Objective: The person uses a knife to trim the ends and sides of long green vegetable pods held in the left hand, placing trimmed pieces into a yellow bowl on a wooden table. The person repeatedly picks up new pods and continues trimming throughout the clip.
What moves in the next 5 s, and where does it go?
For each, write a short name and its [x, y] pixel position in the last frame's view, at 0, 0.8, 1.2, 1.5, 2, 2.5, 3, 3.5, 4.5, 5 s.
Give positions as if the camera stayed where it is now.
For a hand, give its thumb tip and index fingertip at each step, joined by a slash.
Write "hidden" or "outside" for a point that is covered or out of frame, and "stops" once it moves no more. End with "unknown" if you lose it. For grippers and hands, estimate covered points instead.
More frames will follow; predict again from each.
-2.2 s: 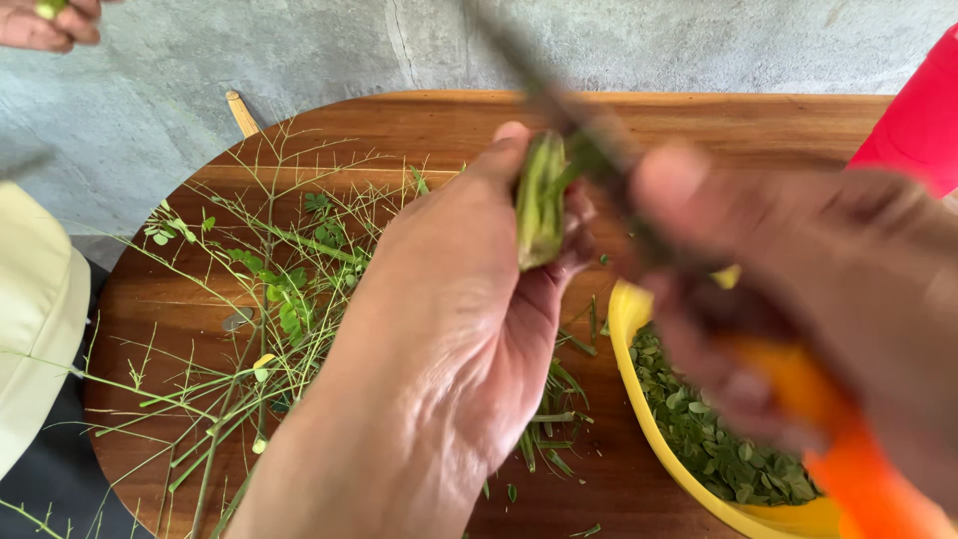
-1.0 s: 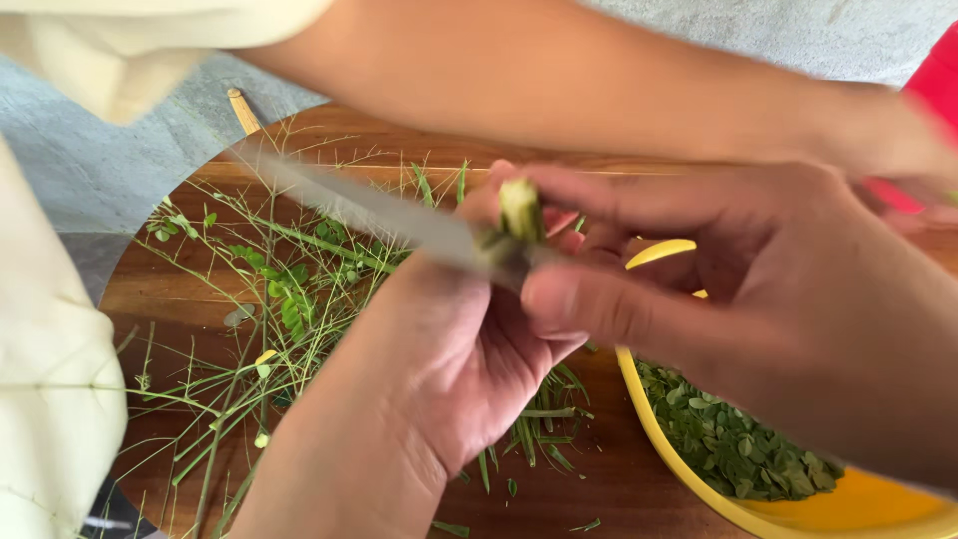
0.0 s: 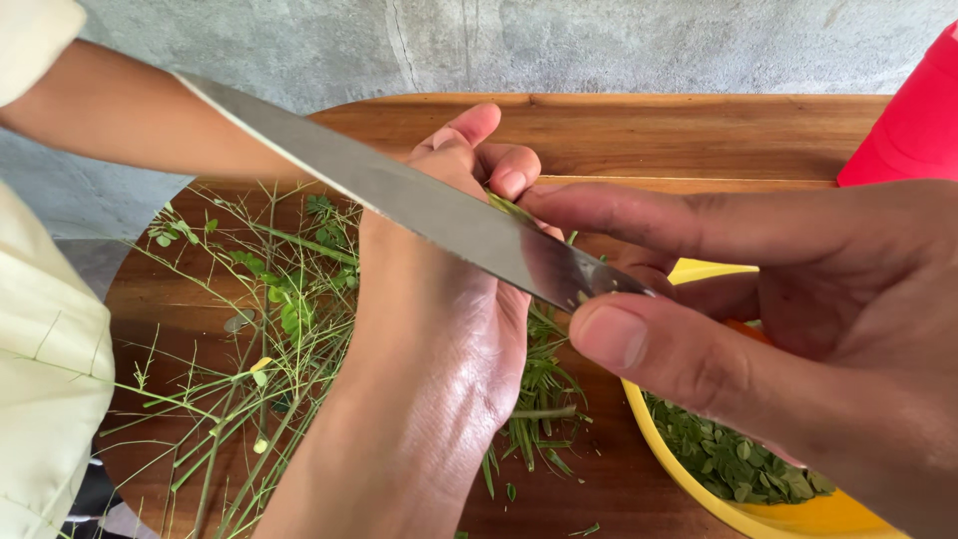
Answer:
knife with orange handle: [584, 281] [632, 305] [655, 351] [848, 196] [511, 268] [522, 272] [685, 329] [621, 346] outside [640, 224]
short green pod piece: [506, 207] [518, 218] [524, 233] [501, 255] [457, 194] [468, 201] [468, 234] [419, 397] hidden hidden
long green ridged pod: hidden hidden hidden [420, 506] [420, 506] [420, 506] [420, 506] [420, 506] [462, 354] [511, 243]
left hand: [473, 151]/[484, 117] [462, 126]/[470, 91] [500, 163]/[572, 199] [486, 176]/[554, 223] [452, 184]/[486, 159] [448, 179]/[494, 160] [440, 187]/[483, 219] [355, 360]/[400, 375] [485, 303]/[465, 299] [514, 288]/[486, 253]
right hand: [605, 327]/[554, 207] [640, 275]/[565, 237] [638, 255]/[619, 324] [784, 22]/[743, 120] [555, 305]/[481, 221] [544, 317]/[516, 217] [629, 160]/[584, 291] [552, 270]/[557, 322] [956, 280]/[943, 293] [558, 133]/[570, 167]

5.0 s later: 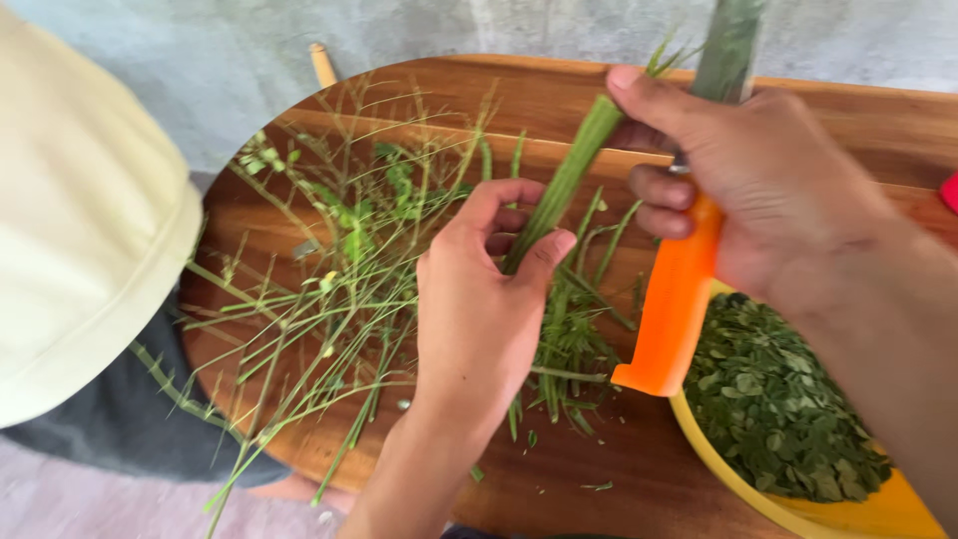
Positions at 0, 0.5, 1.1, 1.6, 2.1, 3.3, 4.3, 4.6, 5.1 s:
knife with orange handle: [700, 187] [731, 288] [871, 112] [774, 276] [803, 327] [790, 288] [699, 307] [694, 295] [718, 276]
long green ridged pod: [566, 183] [528, 143] [476, 251] [566, 166] [592, 157] [729, 97] [748, 189] [762, 125] [705, 207]
left hand: [563, 237]/[541, 202] [465, 165]/[531, 197] [491, 144]/[528, 182] [512, 104]/[542, 148] [521, 109]/[567, 164] [636, 226]/[599, 260] [596, 293]/[586, 283] [603, 253]/[581, 291] [561, 237]/[562, 298]
right hand: [628, 87]/[636, 125] [649, 60]/[674, 104] [850, 19]/[811, 27] [709, 171]/[695, 206] [691, 228]/[670, 247] [741, 139]/[720, 267] [646, 188]/[638, 276] [639, 167]/[621, 268] [636, 141]/[606, 232]

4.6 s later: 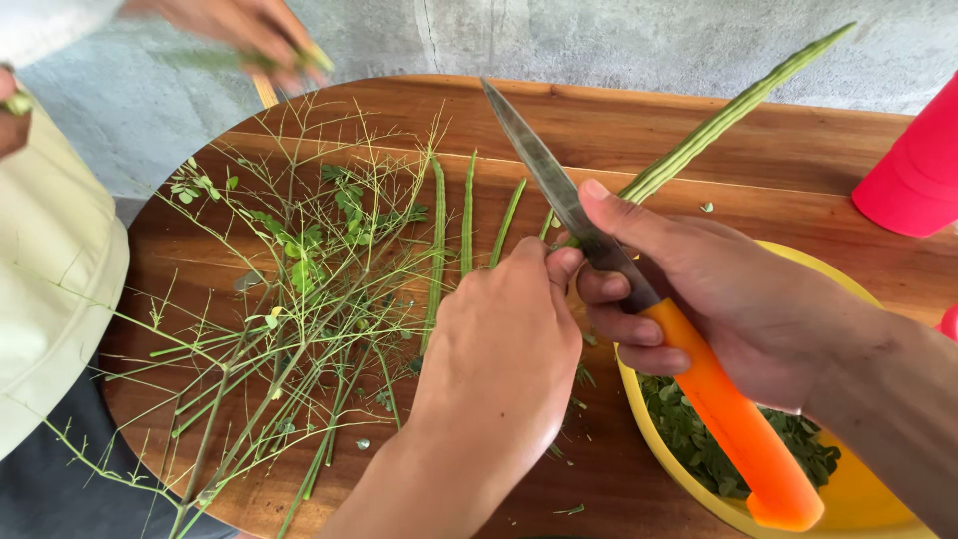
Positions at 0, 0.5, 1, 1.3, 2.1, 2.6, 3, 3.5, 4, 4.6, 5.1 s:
knife with orange handle: [647, 299] [667, 281] [590, 192] [573, 172] [619, 333] [577, 299] [571, 318] [540, 287] [797, 294] [675, 334] [545, 292]
long green ridged pod: [696, 142] [652, 218] [537, 172] [495, 155] [535, 267] stops
short green pod piece: hidden hidden [450, 154] [181, 135] [442, 218] [494, 184] [486, 196] [498, 190] [536, 250] [485, 219] [483, 240]
left hand: [560, 264]/[542, 301] [521, 250]/[524, 309] [430, 180]/[435, 135] [158, 117]/[186, 92] [402, 178]/[425, 190] [447, 145]/[481, 160] [438, 150]/[479, 167] [455, 149]/[494, 157] [515, 174]/[574, 202] [400, 197]/[471, 205] [470, 195]/[495, 188]
right hand: [590, 182]/[578, 277] [586, 158]/[564, 244] [512, 57]/[493, 148] [512, 83]/[513, 141] [601, 271]/[560, 193] [564, 338]/[540, 225] [557, 359]/[531, 249] [582, 329]/[553, 270] [756, 110]/[717, 232] [632, 205]/[634, 284] [588, 328]/[561, 242]

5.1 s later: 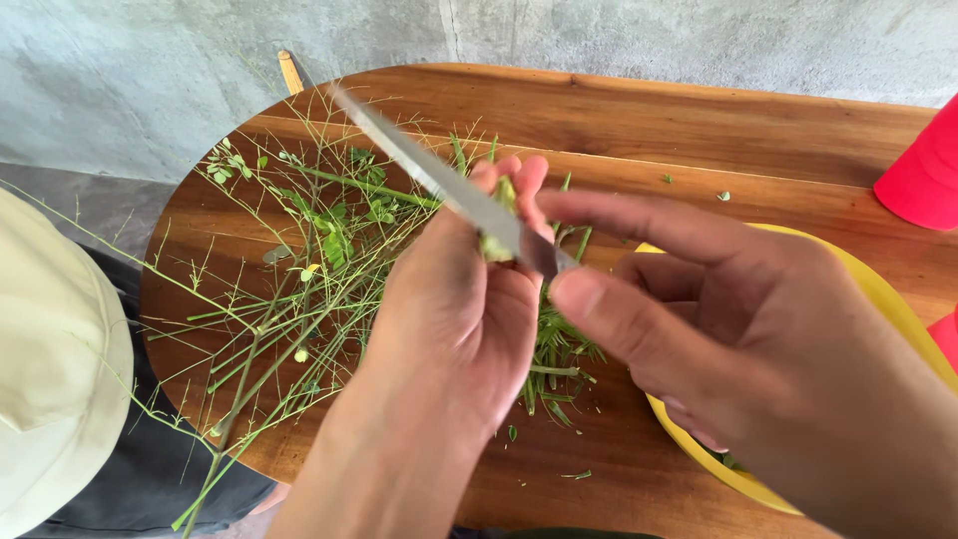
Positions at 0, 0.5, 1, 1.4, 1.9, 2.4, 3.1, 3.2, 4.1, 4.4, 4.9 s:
knife with orange handle: [557, 266] [554, 269] [556, 266] [606, 287] [759, 224] [625, 340] [557, 289] [555, 289] [714, 241] [534, 292] [712, 295]
short green pod piece: [498, 220] [507, 203] [506, 198] [530, 219] [500, 240] [461, 241] [482, 203] [483, 203] [499, 236] [480, 223] [522, 191]
left hand: [487, 175]/[512, 170] [453, 171]/[496, 155] [458, 175]/[496, 153] [511, 172]/[536, 159] [489, 180]/[528, 191] [454, 204]/[479, 197] [451, 146]/[478, 204] [456, 137]/[479, 201] [481, 188]/[511, 181] [471, 199]/[485, 196] [492, 150]/[529, 139]
right hand: [597, 299]/[574, 221] [577, 305]/[557, 226] [586, 300]/[557, 231] [610, 266]/[561, 257] [699, 107]/[707, 165] [581, 270]/[555, 214] [527, 321]/[503, 223] [528, 316]/[500, 224] [655, 125]/[661, 180] [543, 315]/[516, 227] [671, 124]/[597, 199]

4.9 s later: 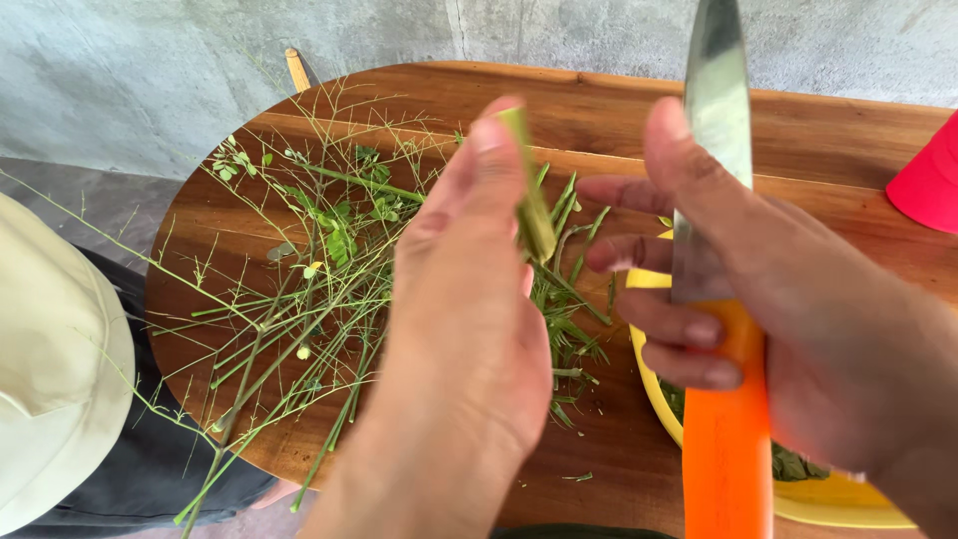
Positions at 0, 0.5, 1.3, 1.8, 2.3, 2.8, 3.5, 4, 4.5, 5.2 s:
knife with orange handle: [718, 292] [690, 244] [534, 241] [718, 292] [645, 246] [611, 274] outside [843, 420] [678, 302] [662, 245]
long green ridged pod: [563, 210] [563, 210] [563, 210] [563, 210] [563, 210] [563, 210] [563, 210] [563, 210] [575, 217] [576, 180]
short green pod piece: [527, 187] [518, 197] [493, 179] [544, 224] [480, 247] [476, 284] outside hidden hidden hidden
left hand: [496, 145]/[534, 135] [467, 170]/[527, 193] [495, 161]/[510, 159] [533, 183]/[572, 177] [461, 224]/[499, 210] [433, 245]/[473, 259] [666, 255]/[661, 262] [500, 270]/[493, 274] [545, 245]/[534, 257] [519, 203]/[566, 223]
right hand: [677, 119]/[602, 195] [570, 222]/[563, 189] [558, 268]/[532, 203] [680, 128]/[621, 235] [527, 256]/[532, 246] [532, 230]/[534, 240] outside [765, 371]/[754, 390] [608, 301]/[614, 283] [576, 246]/[603, 272]

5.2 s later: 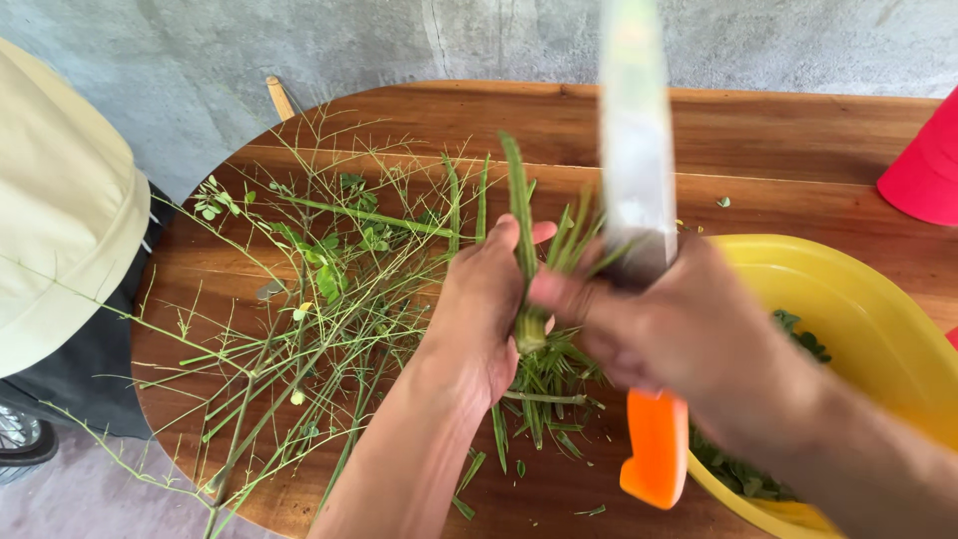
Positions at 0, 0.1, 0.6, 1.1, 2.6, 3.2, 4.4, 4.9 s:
knife with orange handle: [644, 269] [703, 234] [634, 289] [674, 257] [605, 354] [614, 321] [556, 317] [588, 304]
long green ridged pod: [524, 247] [533, 265] [486, 288] [561, 204] [602, 226] [586, 220] [568, 278] [568, 278]
short green pod piece: hidden hidden hidden hidden hidden [495, 299] [443, 208] [470, 187]
left hand: [501, 227]/[550, 245] [510, 236]/[564, 264] [470, 259]/[496, 287] [507, 279]/[554, 324] [513, 305]/[505, 359] [489, 333]/[487, 301] [391, 180]/[440, 179] [418, 134]/[475, 132]
right hand: [556, 274]/[586, 299] [622, 192]/[631, 219] [553, 228]/[578, 275] [640, 115]/[598, 217] [533, 246]/[541, 326] [534, 215]/[529, 294] [529, 330]/[500, 233] [539, 325]/[517, 214]

